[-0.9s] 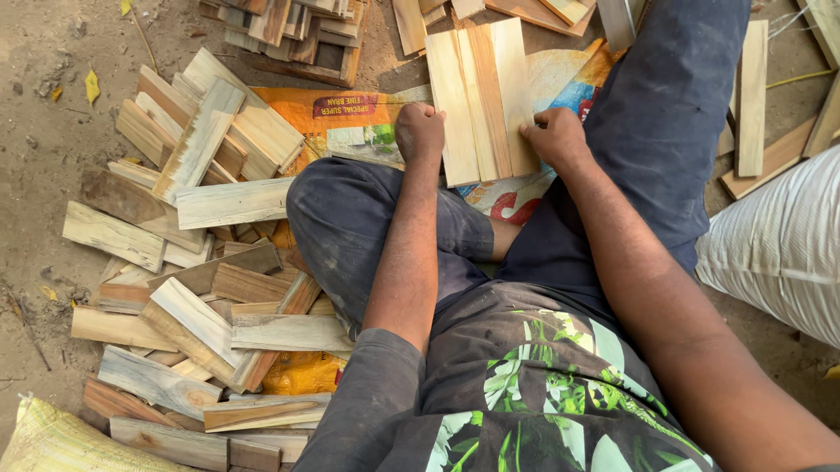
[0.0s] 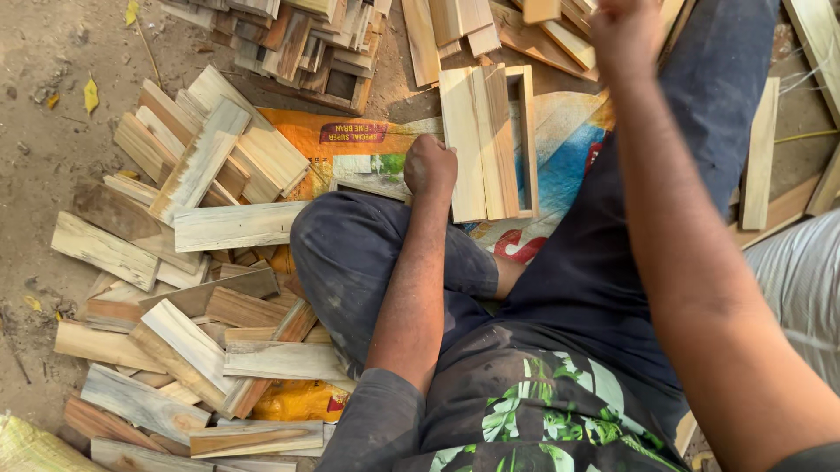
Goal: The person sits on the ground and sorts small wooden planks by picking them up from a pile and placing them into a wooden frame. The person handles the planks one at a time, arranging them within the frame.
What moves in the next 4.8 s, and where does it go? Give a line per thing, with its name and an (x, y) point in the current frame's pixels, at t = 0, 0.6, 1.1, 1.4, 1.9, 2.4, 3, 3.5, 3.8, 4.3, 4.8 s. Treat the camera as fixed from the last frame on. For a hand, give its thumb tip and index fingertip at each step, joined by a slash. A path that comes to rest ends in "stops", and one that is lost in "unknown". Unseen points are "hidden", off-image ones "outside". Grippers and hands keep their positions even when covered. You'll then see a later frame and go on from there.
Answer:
grey wooden plank: (623, 52) (618, 37) (522, 138) (523, 136) (523, 137) (521, 138) (510, 143) (503, 139) (502, 138) (511, 143) (571, 111)
left hand: (454, 151)/(444, 153) (458, 146)/(446, 152) (457, 147)/(442, 146) (457, 146)/(443, 151) (456, 149)/(443, 155) (455, 149)/(445, 153) (445, 162)/(432, 167) (433, 160)/(425, 168) (430, 160)/(423, 163) (438, 160)/(432, 166) (453, 162)/(432, 165)

